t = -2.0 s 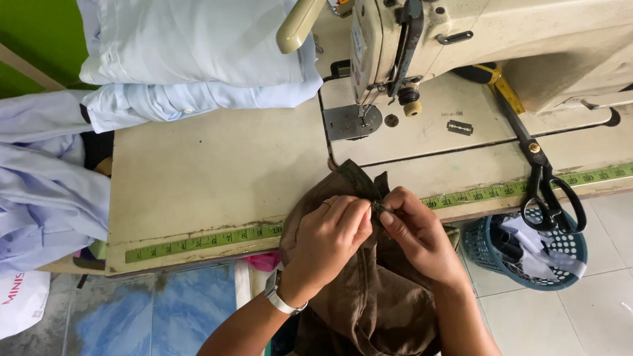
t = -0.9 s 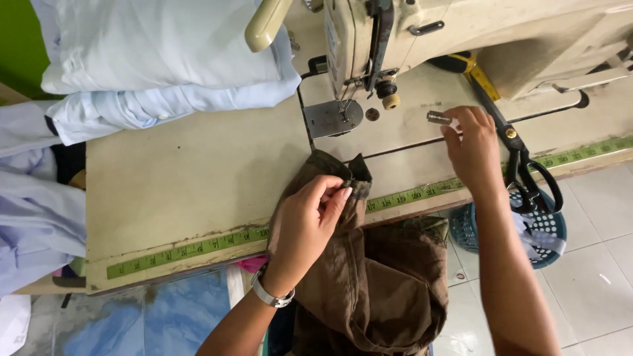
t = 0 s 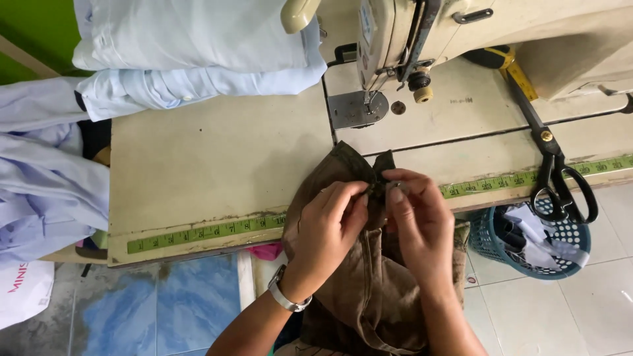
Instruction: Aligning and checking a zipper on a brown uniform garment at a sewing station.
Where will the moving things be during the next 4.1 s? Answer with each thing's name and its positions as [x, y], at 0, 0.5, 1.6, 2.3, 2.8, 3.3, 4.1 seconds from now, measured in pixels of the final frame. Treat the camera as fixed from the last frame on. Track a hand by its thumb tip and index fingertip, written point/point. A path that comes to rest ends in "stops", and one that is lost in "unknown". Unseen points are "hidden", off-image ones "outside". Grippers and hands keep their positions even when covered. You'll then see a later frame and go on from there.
brown camouflage uniform garment: [368, 272] [367, 275] [367, 266] [368, 265] [369, 274] [372, 274] [349, 249]
razor blade: [394, 187] [397, 204] [373, 205] [374, 204] [404, 195] [414, 190] [376, 205]
left hand: [364, 194]/[367, 185] [357, 199]/[375, 199] [356, 197]/[353, 205] [355, 194]/[352, 199] [374, 199]/[361, 190] [358, 194]/[365, 184] [305, 127]/[305, 123]
right hand: [396, 190]/[388, 196] [393, 196]/[379, 200] [376, 205]/[379, 212] [375, 208]/[379, 213] [404, 197]/[401, 209] [414, 189]/[409, 195] [378, 209]/[382, 218]

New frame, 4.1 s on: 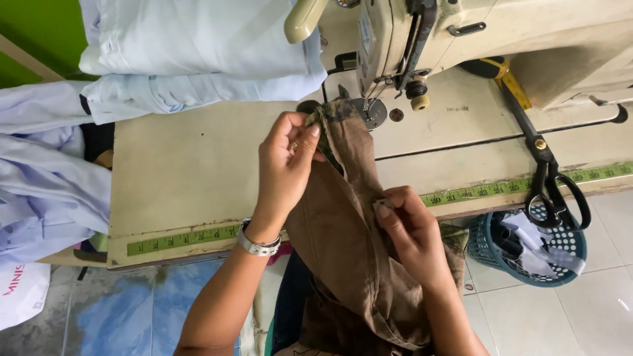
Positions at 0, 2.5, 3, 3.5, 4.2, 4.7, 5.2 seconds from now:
brown camouflage uniform garment: [354, 247] [413, 242] [439, 268] [378, 285] [351, 282] stops
razor blade: [381, 204] hidden hidden [467, 198] hidden hidden hidden
left hand: [313, 128]/[312, 124] [357, 208]/[346, 205] [390, 207]/[384, 221] [371, 202]/[355, 205] [355, 225]/[344, 224] [361, 227]/[341, 226] [360, 230]/[335, 228]
right hand: [382, 209]/[385, 217] [482, 242]/[475, 238] [491, 253]/[470, 248] [468, 203]/[466, 204] [378, 225]/[379, 224] stops

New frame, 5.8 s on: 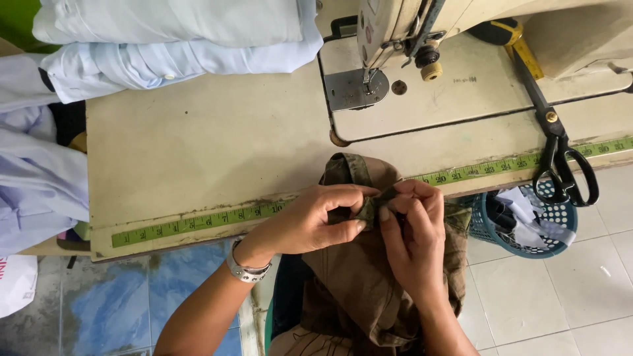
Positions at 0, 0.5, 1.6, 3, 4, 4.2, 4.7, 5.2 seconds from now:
brown camouflage uniform garment: [366, 272] [369, 271] [369, 272] [372, 244] [372, 247] [370, 237] [387, 253] [382, 261]
razor blade: hidden hidden hidden [437, 161] [411, 164] [434, 168] [419, 189] [402, 210]
left hand: [366, 222]/[336, 219] [364, 225]/[337, 224] [352, 246]/[367, 212] [301, 186]/[298, 168] [370, 184]/[368, 197] [367, 195]/[379, 186] [376, 202]/[377, 215] [380, 214]/[375, 225]
right hand: [388, 211]/[389, 210] [384, 213]/[385, 211] [374, 219]/[378, 219] [443, 157]/[442, 165] [411, 163]/[410, 171] [434, 162]/[434, 176] [465, 218]/[463, 227] [404, 217]/[410, 224]

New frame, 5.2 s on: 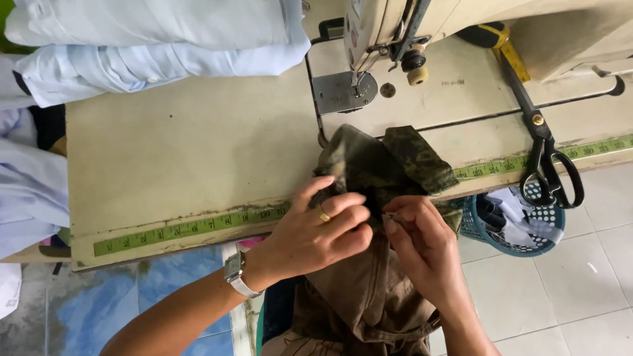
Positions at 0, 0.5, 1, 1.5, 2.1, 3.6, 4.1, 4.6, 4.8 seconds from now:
brown camouflage uniform garment: [368, 269] [391, 271] [390, 279] [389, 280] [384, 286] [385, 282] [381, 285] [374, 289] [371, 290]
razor blade: [388, 217] [404, 228] [402, 232] [400, 237] [395, 239] [402, 236] [393, 247] [385, 250] [384, 251]
left hand: [366, 221]/[360, 232] [367, 233]/[377, 246] [372, 236]/[379, 247] [366, 242]/[374, 254] [361, 249]/[365, 260] [369, 247]/[368, 254] [361, 252]/[367, 258] [355, 254]/[361, 257] [348, 253]/[355, 258]
right hand: [390, 223]/[396, 230] [405, 234]/[407, 237] [404, 241]/[406, 242] [402, 242]/[409, 247] [398, 245]/[405, 251] [401, 243]/[399, 246] [392, 250]/[396, 255] [387, 253]/[392, 257] [385, 255]/[388, 259]

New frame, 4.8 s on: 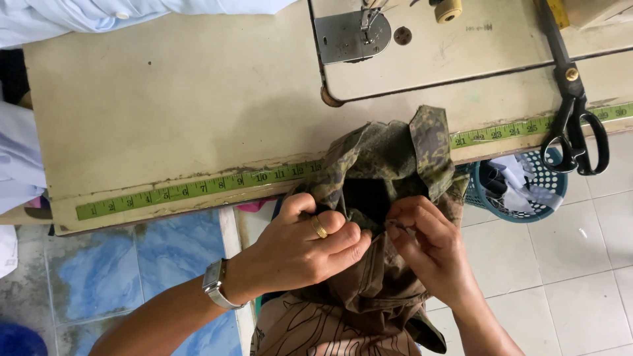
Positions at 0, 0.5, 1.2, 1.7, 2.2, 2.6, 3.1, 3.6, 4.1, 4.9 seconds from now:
brown camouflage uniform garment: [376, 265] [371, 268] [359, 238] [352, 238] [354, 222] [353, 216] [334, 228] [341, 221] [356, 189] [339, 209]
razor blade: [393, 224] [391, 224] [424, 208] [433, 176] [441, 145] [447, 120] [463, 125] stops
left hand: [352, 227]/[360, 232] [346, 234]/[352, 237] [325, 190]/[325, 192] [322, 201]/[324, 175] [303, 123]/[289, 142] [294, 114]/[280, 134] [333, 134]/[292, 163] [331, 166]/[305, 161] [288, 102]/[281, 94] [402, 187]/[407, 186]
right hand: [391, 228]/[395, 233] [389, 230]/[394, 234] [430, 214]/[424, 214] [419, 280]/[415, 277] [451, 254]/[447, 257] [465, 114]/[487, 97] [332, 176]/[342, 164] [411, 148]/[400, 166] outside [422, 205]/[425, 206]

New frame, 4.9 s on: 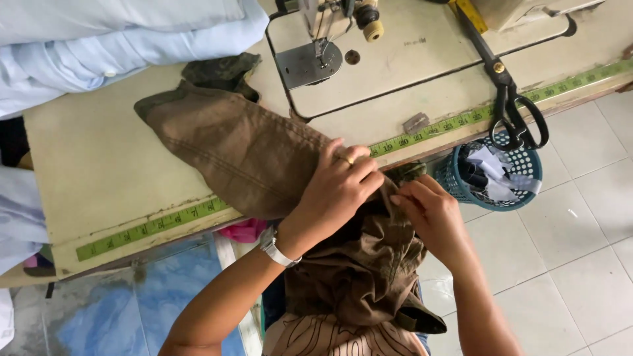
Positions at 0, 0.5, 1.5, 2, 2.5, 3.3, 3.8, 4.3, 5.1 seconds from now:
brown camouflage uniform garment: [321, 213] [330, 200] [331, 202] [324, 215] [329, 216] [333, 216] [337, 217] [355, 222] [376, 211]
strand of loose green thread: hidden hidden hidden hidden hidden hidden [437, 317] [585, 330] [561, 305]
left hand: [373, 183]/[376, 180] [323, 143]/[328, 157] [340, 219]/[336, 221] [302, 203]/[309, 208] [310, 196]/[317, 207] [305, 193]/[317, 205] [331, 194]/[341, 203] [327, 197]/[337, 205] [339, 192]/[356, 193]
right hand: [396, 198]/[399, 198] [580, 262]/[578, 257] [448, 255]/[444, 251] [466, 259]/[456, 260] [390, 272]/[394, 256] [522, 277]/[525, 275] [447, 306]/[432, 299] outside/[626, 348] [556, 282]/[557, 296]

